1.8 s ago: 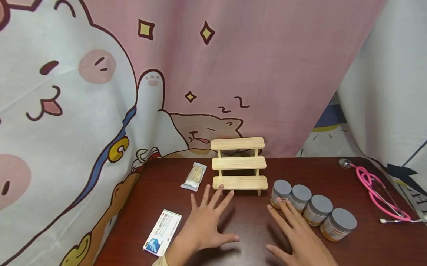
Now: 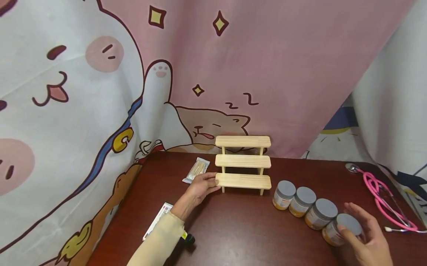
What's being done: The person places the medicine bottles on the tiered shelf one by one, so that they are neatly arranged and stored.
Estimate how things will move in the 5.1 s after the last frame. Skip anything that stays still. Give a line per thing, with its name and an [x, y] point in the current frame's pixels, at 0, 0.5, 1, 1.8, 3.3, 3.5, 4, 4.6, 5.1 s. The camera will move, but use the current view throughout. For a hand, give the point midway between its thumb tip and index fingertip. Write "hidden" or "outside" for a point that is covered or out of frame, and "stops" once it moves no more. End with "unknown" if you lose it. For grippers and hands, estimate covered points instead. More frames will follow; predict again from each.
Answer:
gray-lidded medicine bottle: [342, 230] [342, 228] [373, 206] [290, 142] [224, 128] stops
right hand: [349, 213] [350, 218] [387, 198] [299, 131] [228, 119] [235, 124] [265, 140] [331, 170] [341, 200]

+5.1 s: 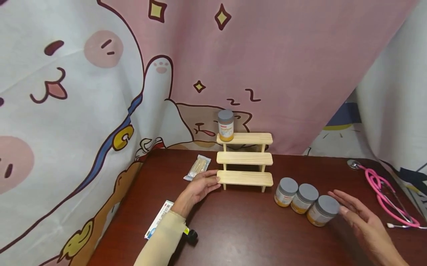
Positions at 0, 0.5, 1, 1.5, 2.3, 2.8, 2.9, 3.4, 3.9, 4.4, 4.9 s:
gray-lidded medicine bottle: [323, 211] [325, 210] [338, 193] [314, 143] [247, 127] [243, 127] stops
right hand: [343, 198] [331, 206] [344, 188] [317, 140] [251, 120] [247, 118] [247, 118] [258, 129] [300, 160] [314, 189] [312, 191]

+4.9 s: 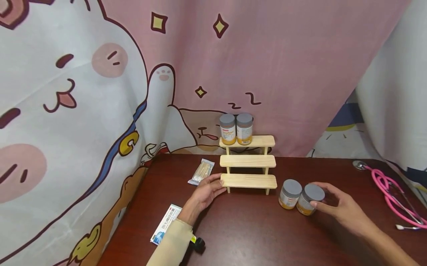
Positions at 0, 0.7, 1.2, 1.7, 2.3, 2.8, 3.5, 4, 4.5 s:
gray-lidded medicine bottle: [310, 199] [303, 154] [280, 133] [268, 129] stops
right hand: [316, 192] [312, 148] [287, 124] [274, 120] [272, 120] [287, 141] [300, 182] [296, 189] [292, 188]

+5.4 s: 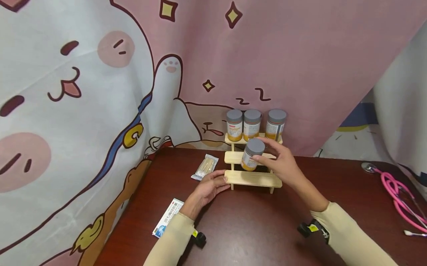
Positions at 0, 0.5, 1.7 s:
gray-lidded medicine bottle: [252, 154] [235, 147] [233, 146]
right hand: [260, 148] [240, 141] [238, 140]

